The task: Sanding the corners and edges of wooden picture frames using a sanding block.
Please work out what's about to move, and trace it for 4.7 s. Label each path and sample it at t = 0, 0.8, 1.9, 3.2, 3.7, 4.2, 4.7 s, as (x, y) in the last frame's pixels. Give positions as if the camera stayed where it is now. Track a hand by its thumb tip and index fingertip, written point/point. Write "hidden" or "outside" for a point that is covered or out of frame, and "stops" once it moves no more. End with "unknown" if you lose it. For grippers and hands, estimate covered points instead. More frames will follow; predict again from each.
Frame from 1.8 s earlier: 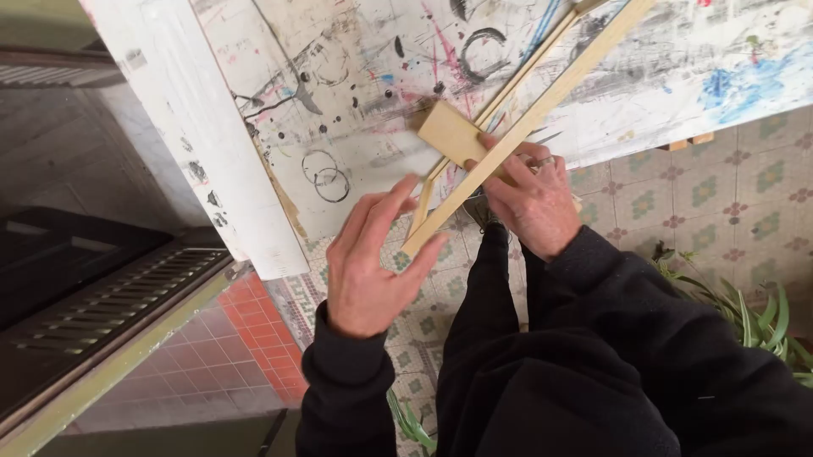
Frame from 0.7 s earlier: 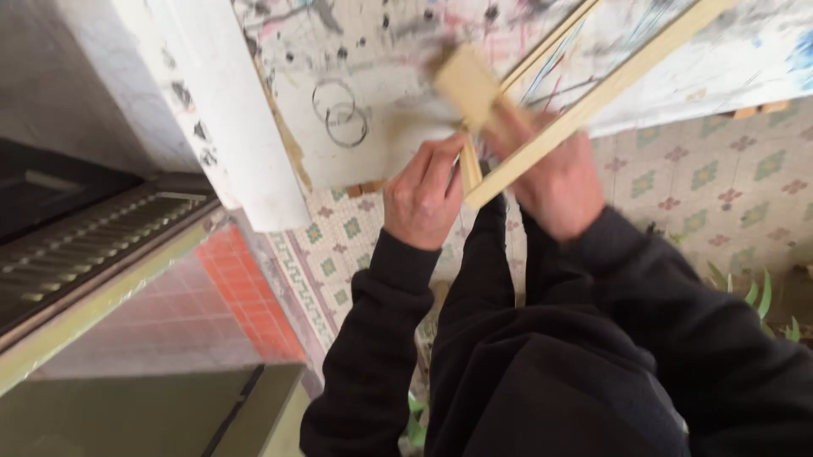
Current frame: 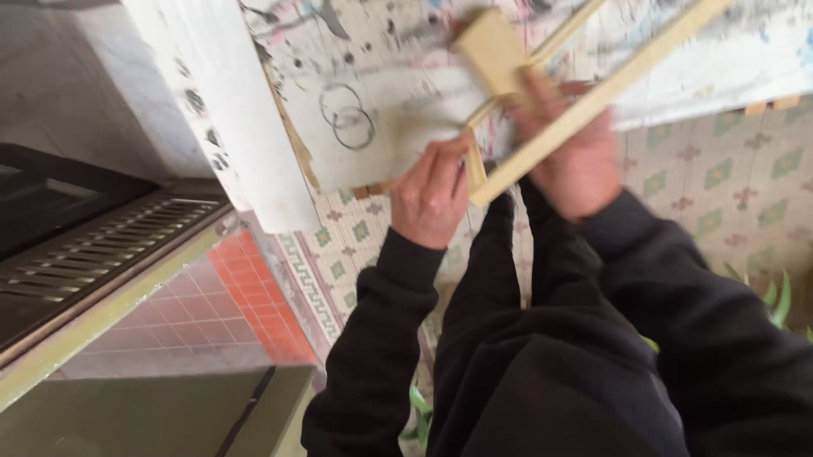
thin wooden picture frame: (574, 71) (578, 64) (571, 63) (571, 54) (587, 54) (582, 72) (599, 67)
rectangular sanding block: (531, 96) (536, 94) (525, 102) (538, 123) (529, 115) (571, 72) (593, 53)
left hand: (462, 160)/(462, 141) (463, 157)/(463, 137) (460, 161)/(457, 139) (461, 157)/(456, 135) (470, 161)/(466, 137) (473, 137)/(472, 115) (476, 133)/(478, 113)
right hand: (511, 147)/(504, 113) (516, 152)/(508, 114) (518, 157)/(506, 126) (544, 151)/(530, 111) (530, 151)/(513, 112) (545, 121)/(543, 79) (565, 98)/(551, 61)

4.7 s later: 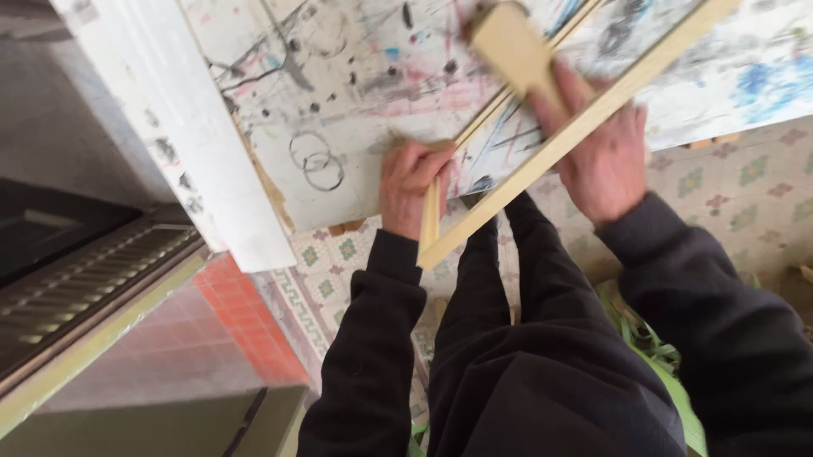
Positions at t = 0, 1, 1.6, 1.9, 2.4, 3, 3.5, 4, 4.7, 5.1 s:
thin wooden picture frame: (559, 99) (546, 107) (541, 105) (536, 107) (536, 105) (537, 105) (536, 103) (534, 101) (551, 106) (552, 114)
rectangular sanding block: (551, 89) (508, 145) (524, 140) (537, 134) (508, 127) (511, 129) (572, 59) (583, 89) (575, 75) (572, 65)
left hand: (450, 164)/(450, 146) (447, 165)/(449, 147) (448, 161)/(449, 144) (446, 163)/(448, 144) (447, 161)/(437, 156) (446, 161)/(442, 151) (445, 164)/(448, 140) (445, 164)/(450, 139) (507, 142)/(503, 114) (493, 129)/(503, 110)
right hand: (530, 130)/(513, 97) (525, 160)/(500, 132) (540, 152)/(516, 119) (545, 151)/(525, 119) (512, 162)/(505, 120) (526, 158)/(501, 120) (541, 105)/(523, 67) (587, 115)/(563, 90) (546, 125)/(542, 78) (548, 113)/(539, 77)

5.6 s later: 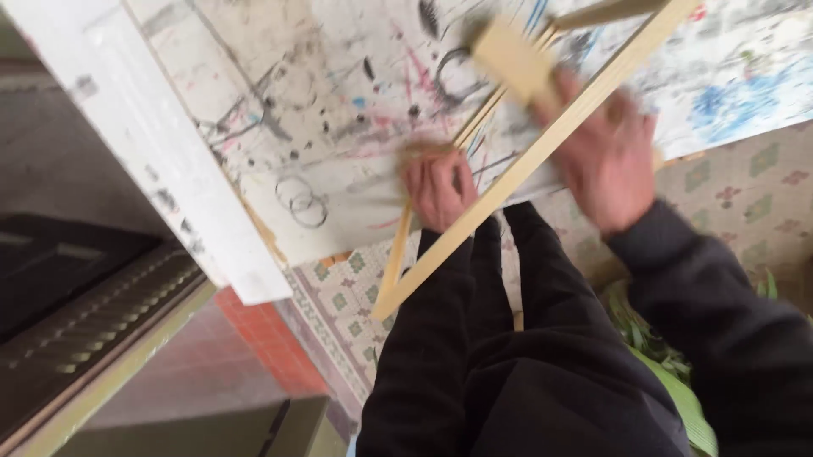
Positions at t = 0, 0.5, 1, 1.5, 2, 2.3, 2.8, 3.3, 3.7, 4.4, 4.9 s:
thin wooden picture frame: (514, 133) (513, 132) (514, 133) (514, 133) (517, 130) (515, 136) (513, 134) (508, 141) (518, 141) (498, 155) (506, 149)
rectangular sanding block: (565, 104) (538, 140) (507, 138) (522, 94) (569, 84) (561, 88) (561, 109) (546, 123) (575, 79) (563, 111) (561, 107)
right hand: (539, 137)/(520, 102) (540, 149)/(522, 121) (524, 167)/(495, 132) (534, 155)/(501, 118) (544, 120)/(523, 91) (535, 125)/(520, 78) (559, 138)/(530, 105) (561, 142)/(530, 109) (560, 128)/(530, 101) (573, 130)/(545, 107) (559, 130)/(541, 98)

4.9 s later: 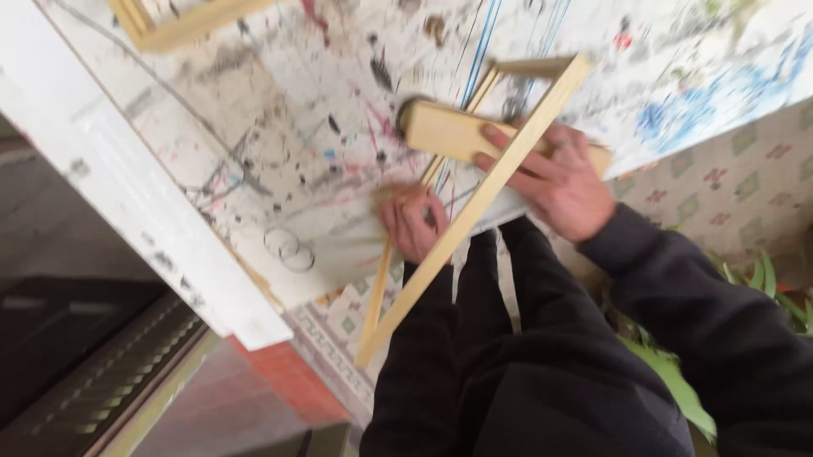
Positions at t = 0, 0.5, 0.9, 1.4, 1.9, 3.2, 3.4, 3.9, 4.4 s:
thin wooden picture frame: (462, 185) (461, 183) (461, 188) (447, 197) (458, 190) (498, 174) (528, 158) (468, 211) (470, 173)
rectangular sanding block: (506, 143) (498, 146) (527, 119) (519, 152) (482, 171) (622, 214) (764, 186) (728, 258) (584, 176)
left hand: (421, 189)/(422, 190) (421, 188)/(421, 190) (426, 187)/(424, 195) (424, 195)/(420, 204) (420, 191)/(419, 194) (408, 294)/(402, 280) (458, 341)/(449, 316) (447, 366)/(446, 355) (416, 279)/(406, 267)
right hand: (508, 163)/(486, 138) (510, 172)/(484, 153) (515, 158)/(487, 135) (535, 177)/(493, 159) (501, 190)/(466, 172) (608, 238)/(601, 213) (724, 260)/(716, 240) (707, 289)/(729, 267) (575, 215)/(554, 183)

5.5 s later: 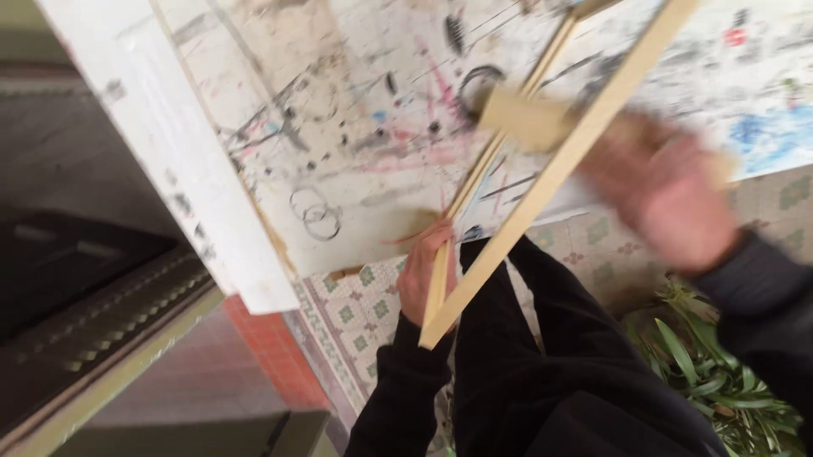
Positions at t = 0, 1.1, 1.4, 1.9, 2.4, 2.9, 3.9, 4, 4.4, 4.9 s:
thin wooden picture frame: (533, 146) (444, 121) (438, 117) (434, 121) (429, 109) (428, 115) (438, 103) (440, 103) (427, 107) (428, 115)
rectangular sanding block: (607, 140) (564, 104) (581, 98) (630, 71) (618, 80) (576, 129) (558, 147) (546, 133) (497, 205) (502, 194)
left hand: (450, 243)/(447, 231) (443, 238)/(431, 232) (442, 241)/(427, 232) (441, 241)/(425, 234) (437, 237)/(422, 229) (438, 239)/(425, 231) (440, 223)/(424, 212) (440, 225)/(424, 212) (434, 222)/(394, 190) (435, 222)/(396, 189)
right hand: (598, 163)/(567, 144) (563, 143)/(533, 114) (583, 128)/(544, 111) (610, 119)/(586, 83) (603, 111)/(574, 94) (591, 144)/(540, 141) (564, 174)/(538, 149) (545, 149)/(518, 129) (514, 235)/(478, 214) (509, 220)/(479, 199)

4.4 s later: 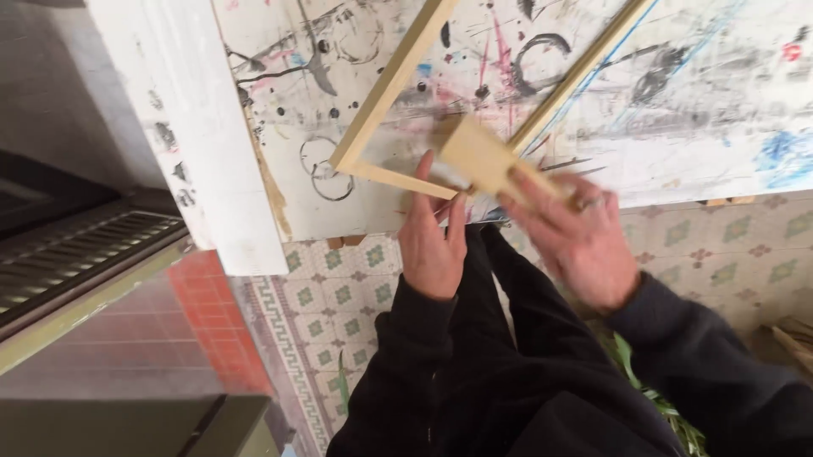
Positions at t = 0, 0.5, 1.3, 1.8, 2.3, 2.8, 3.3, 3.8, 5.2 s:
thin wooden picture frame: (485, 66) (484, 76) (484, 83) (490, 85) (620, 122) (618, 163) (642, 163) (654, 194) (606, 222)
rectangular sanding block: (527, 190) (539, 178) (523, 198) (550, 178) (563, 180) (612, 128) (619, 129) (598, 175) (704, 83)
left hand: (462, 195)/(426, 153) (462, 196)/(426, 153) (464, 200)/(425, 154) (469, 202)/(430, 155) (490, 214)/(487, 185) (487, 220)/(481, 207) (488, 216)/(484, 209) (505, 226)/(512, 201) (521, 212)/(525, 182)
right hand: (536, 225)/(507, 196) (538, 207)/(516, 179) (514, 224)/(500, 193) (538, 211)/(526, 176) (550, 204)/(547, 176) (598, 160)/(595, 130) (592, 198)/(577, 173) (645, 192)/(606, 165) (695, 150)/(665, 106)

